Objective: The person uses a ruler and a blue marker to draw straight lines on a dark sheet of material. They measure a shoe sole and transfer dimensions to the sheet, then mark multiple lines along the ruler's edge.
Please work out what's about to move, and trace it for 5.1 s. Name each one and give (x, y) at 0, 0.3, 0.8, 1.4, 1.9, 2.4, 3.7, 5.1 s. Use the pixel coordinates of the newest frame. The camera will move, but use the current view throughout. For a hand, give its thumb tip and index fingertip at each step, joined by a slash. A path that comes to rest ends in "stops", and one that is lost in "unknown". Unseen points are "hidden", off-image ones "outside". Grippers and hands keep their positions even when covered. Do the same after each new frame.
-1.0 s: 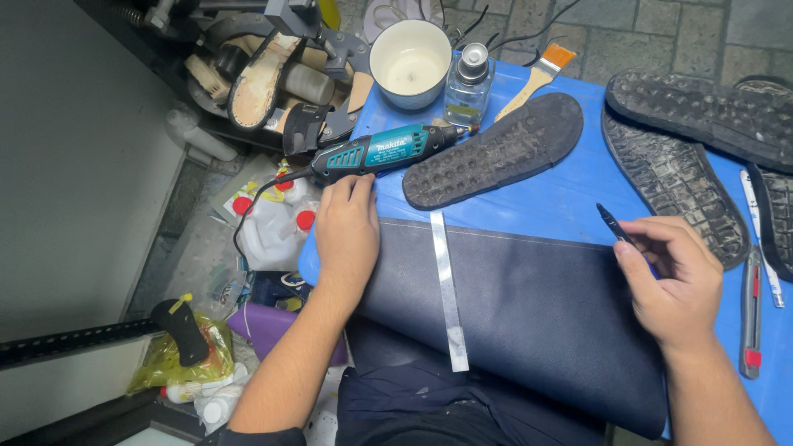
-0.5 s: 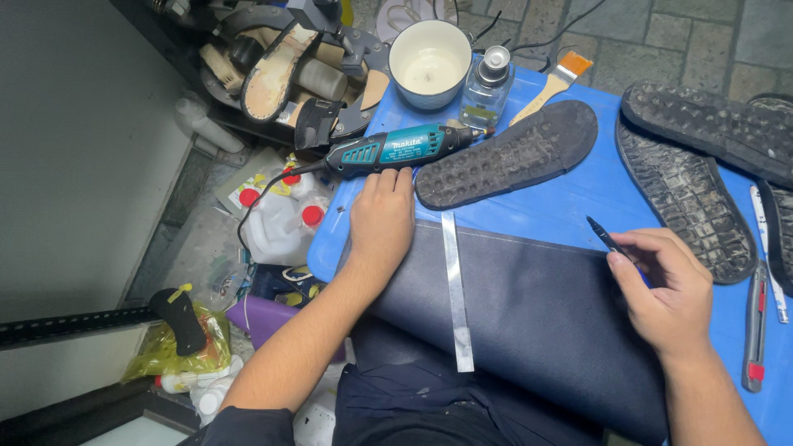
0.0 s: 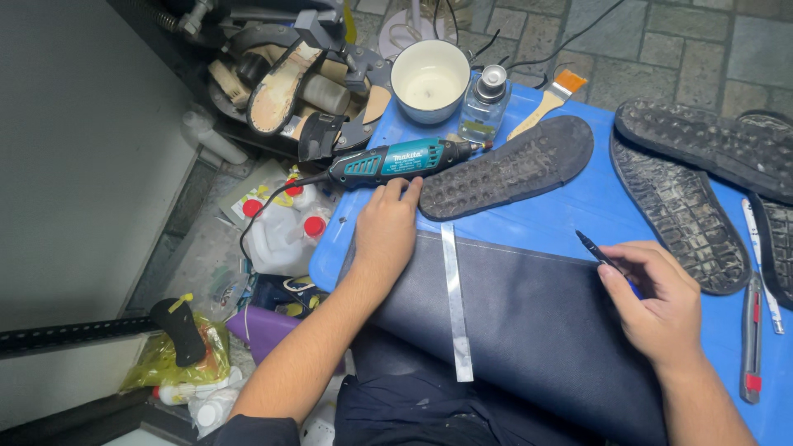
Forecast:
blue marker pen: (607, 261) (615, 264) (619, 268) (628, 267) (603, 268) (625, 281) (763, 368) hidden
small blue marker cap: hidden hidden (581, 217) (591, 242) (591, 248) (593, 264) (723, 349) hidden
black rubber shoe sole: (508, 170) (508, 170) (508, 170) (508, 170) (508, 170) (522, 175) (784, 250) (784, 250)
metal ruler: (455, 301) (455, 301) (455, 301) (455, 301) (455, 301) (455, 301) (455, 301) (470, 307)
left hand: (410, 203)/(413, 183) (410, 210)/(410, 203) (574, 213)/(581, 200) (588, 242)/(589, 230) (596, 256)/(590, 228) (537, 216)/(534, 126) (640, 240)/(652, 215) (487, 273)/(477, 220)
right hand: (604, 270)/(609, 251) (608, 273)/(614, 255) (610, 270)/(616, 256) (609, 269)/(617, 255) (611, 272)/(596, 269) (624, 291)/(621, 274) (781, 394)/outside unknown

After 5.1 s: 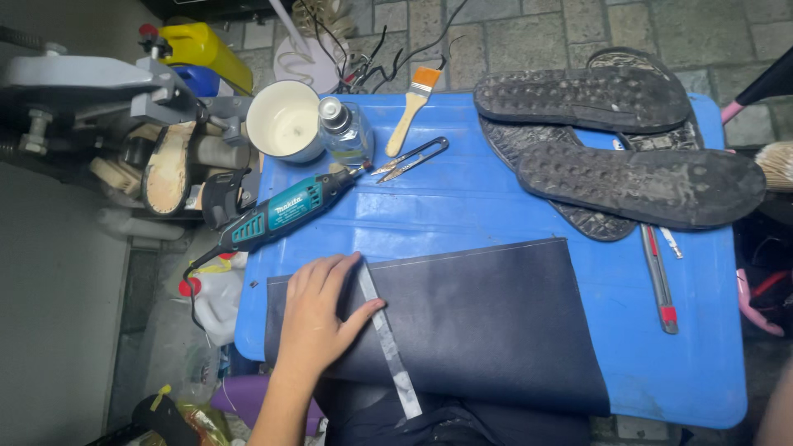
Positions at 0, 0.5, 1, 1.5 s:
dark leather sheet: (440, 328) (432, 323) (418, 323) (429, 318)
metal ruler: (387, 337) (384, 343) (369, 308) (376, 309)
grey and red utility knife: (659, 279) (659, 279) (648, 274) (598, 312)
left hand: (381, 304)/(353, 257) (377, 312)/(339, 265) (373, 275)/(347, 228) (369, 301)/(362, 245)

